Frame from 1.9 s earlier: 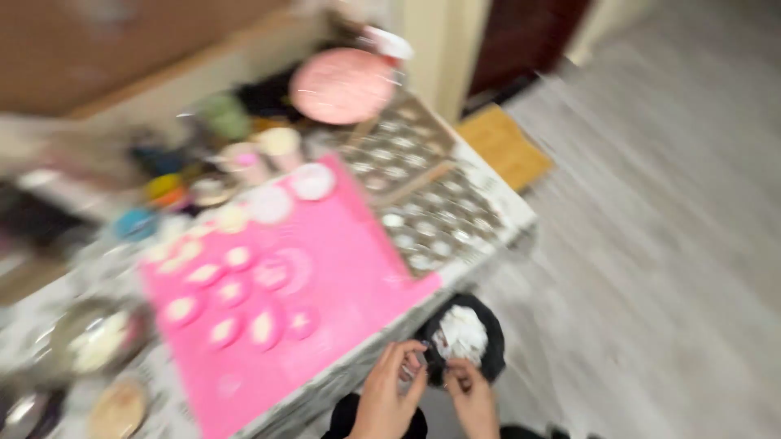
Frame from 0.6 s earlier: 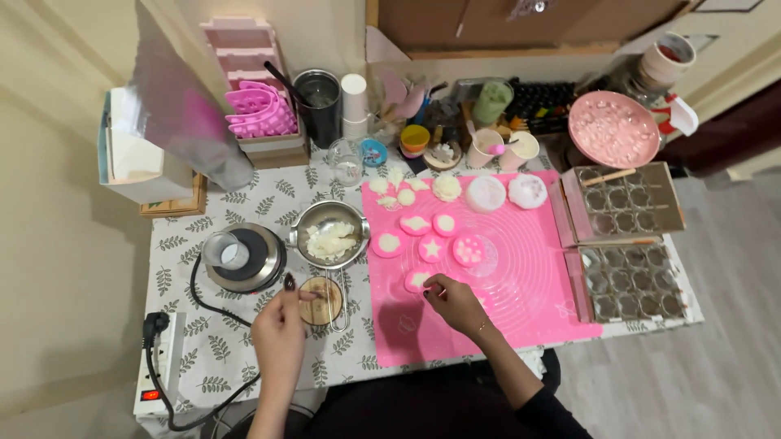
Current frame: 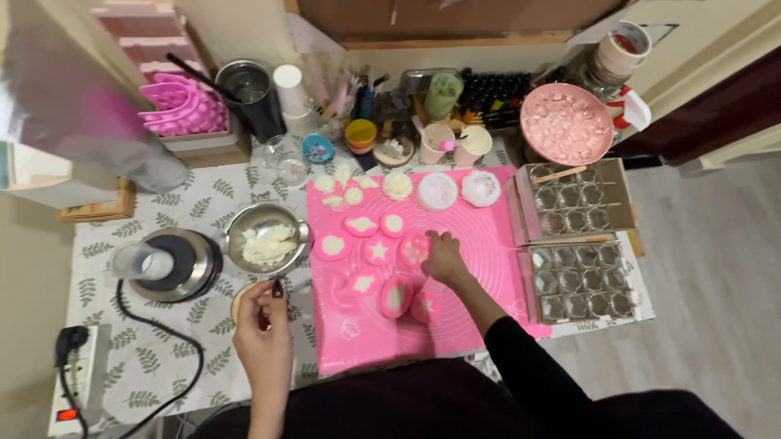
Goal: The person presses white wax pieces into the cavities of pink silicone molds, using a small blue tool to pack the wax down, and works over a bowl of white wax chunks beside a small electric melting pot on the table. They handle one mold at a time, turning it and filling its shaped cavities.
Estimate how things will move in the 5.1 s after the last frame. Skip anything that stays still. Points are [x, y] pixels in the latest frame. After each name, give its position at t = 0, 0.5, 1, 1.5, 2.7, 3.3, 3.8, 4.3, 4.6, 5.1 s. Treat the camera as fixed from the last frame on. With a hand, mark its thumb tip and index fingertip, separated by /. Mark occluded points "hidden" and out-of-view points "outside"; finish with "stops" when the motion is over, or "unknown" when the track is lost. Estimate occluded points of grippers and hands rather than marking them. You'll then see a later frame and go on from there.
round pink multi-cavity silicone mold: [415, 250] [419, 253] [386, 243] [373, 262] [364, 258] [365, 245] [350, 246] [273, 255] [270, 255] [274, 238]
left hand: [280, 300]/[274, 287] [318, 259]/[316, 245] [358, 244]/[372, 247] [351, 253]/[360, 245] [340, 251]/[350, 246] [336, 247]/[351, 247] [326, 256]/[334, 244] [257, 263]/[270, 258] [258, 261]/[273, 260] [264, 248]/[273, 249]
right hand: [425, 268]/[429, 233] [415, 274]/[427, 236] [375, 266]/[397, 225] [393, 246]/[378, 246] [388, 249]/[372, 248] [389, 246]/[377, 236] [376, 252]/[364, 239] [307, 254]/[294, 254] [305, 258]/[300, 243] [303, 250]/[297, 230]

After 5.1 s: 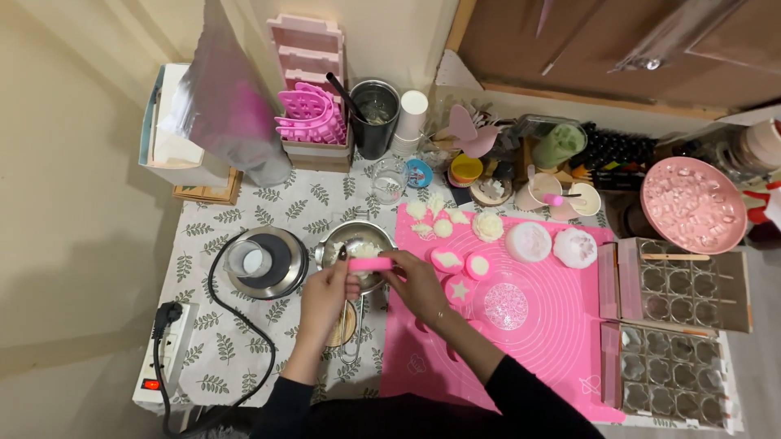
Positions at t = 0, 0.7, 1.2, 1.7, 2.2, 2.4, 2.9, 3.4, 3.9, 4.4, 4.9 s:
round pink multi-cavity silicone mold: [370, 263] [364, 264] [363, 275] [355, 268] [355, 259] [356, 255] [352, 259] [355, 261] [355, 259] [346, 265] [358, 262]
left hand: [346, 263]/[350, 264] [355, 273]/[348, 251] [337, 272]/[350, 271] [343, 280]/[334, 249] [347, 278]/[337, 244] [348, 274]/[339, 243] [343, 276]/[333, 245] [346, 284]/[334, 252] [348, 283]/[333, 248] [340, 283]/[329, 255] [349, 283]/[336, 250]
right hand: [382, 274]/[381, 253] [373, 262]/[373, 248] [378, 286]/[369, 266] [379, 277]/[368, 275] [379, 270]/[370, 267] [380, 265]/[371, 263] [375, 271]/[370, 262] [373, 278]/[384, 250] [375, 279]/[373, 256] [367, 284]/[349, 269] [373, 285]/[366, 271]

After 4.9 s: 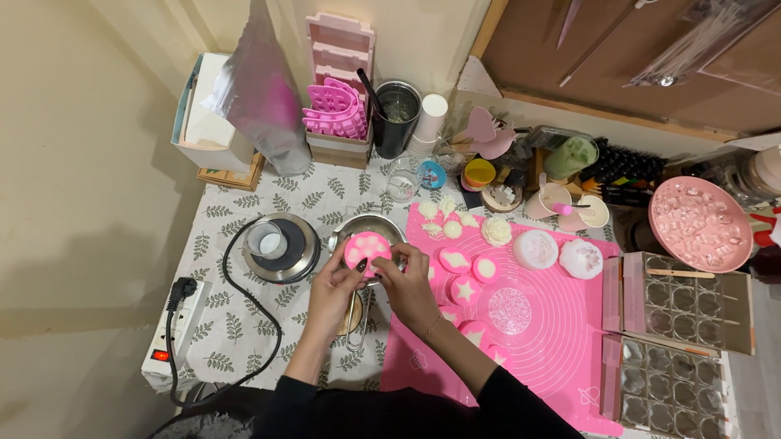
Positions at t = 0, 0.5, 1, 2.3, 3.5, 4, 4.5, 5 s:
round pink multi-cavity silicone mold: [367, 252] [366, 250] [360, 250] [352, 252] [346, 255] [347, 258] [361, 252] [359, 250]
small white wax ball: hidden hidden [369, 263] [399, 256] [393, 244] hidden hidden hidden
left hand: [357, 272]/[346, 240] [363, 273]/[343, 239] [357, 274]/[336, 239] [348, 274]/[328, 240] [341, 277]/[319, 243] [342, 276]/[321, 242] [358, 273]/[337, 232] [352, 275]/[335, 236]
right hand: [381, 275]/[376, 260] [374, 276]/[378, 258] [374, 273]/[374, 257] [411, 261]/[392, 244] [408, 250]/[395, 240] [388, 255]/[377, 248] [391, 263]/[380, 256] [390, 264]/[391, 249]

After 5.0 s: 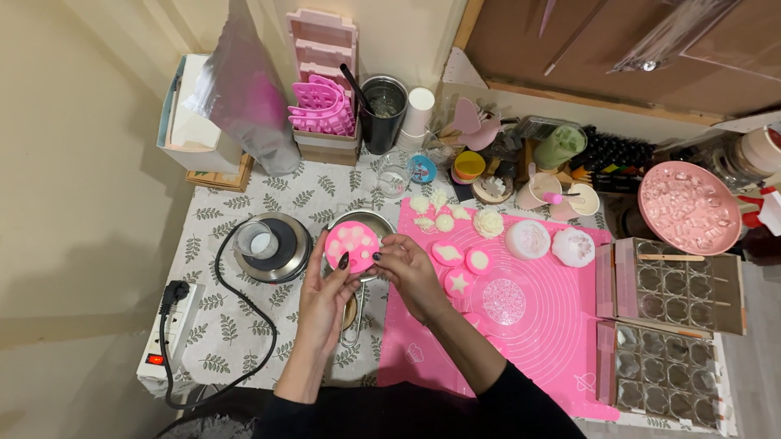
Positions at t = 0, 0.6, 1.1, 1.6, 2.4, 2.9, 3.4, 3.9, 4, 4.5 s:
small white wax ball: hidden hidden hidden hidden hidden [360, 266] [399, 248] [406, 247] [407, 246] [401, 238]
left hand: [344, 271]/[327, 233] [349, 268]/[351, 252] [352, 271]/[339, 248] [347, 273]/[351, 259] [347, 271]/[340, 254] stops
right hand: [382, 258]/[383, 244] [381, 266]/[393, 244] [381, 273]/[373, 257] [374, 278]/[366, 260] [367, 282]/[362, 268] [364, 275]/[361, 259] [412, 251]/[399, 237] [420, 250]/[406, 236] [422, 249]/[408, 235] [416, 240]/[408, 228]

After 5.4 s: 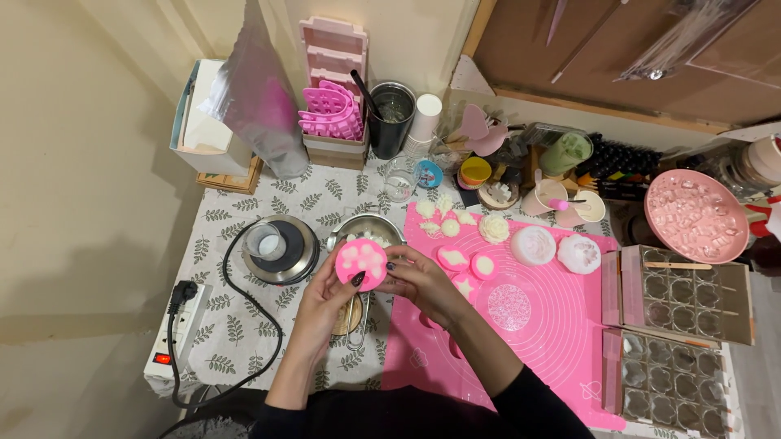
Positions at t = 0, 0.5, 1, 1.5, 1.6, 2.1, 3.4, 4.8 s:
left hand: [356, 284]/[344, 245] [349, 280]/[349, 256] [349, 275]/[349, 255] [352, 261]/[349, 252] [356, 262]/[349, 240] [361, 261]/[356, 240] [365, 260]/[359, 246] [356, 263]/[351, 250]
right hand: [392, 264]/[381, 255] [391, 268]/[385, 253] [392, 264]/[388, 248] [388, 260]/[389, 243] [386, 255]/[387, 244] [378, 252]/[382, 239] [376, 248]/[382, 241] [382, 256]/[381, 248]

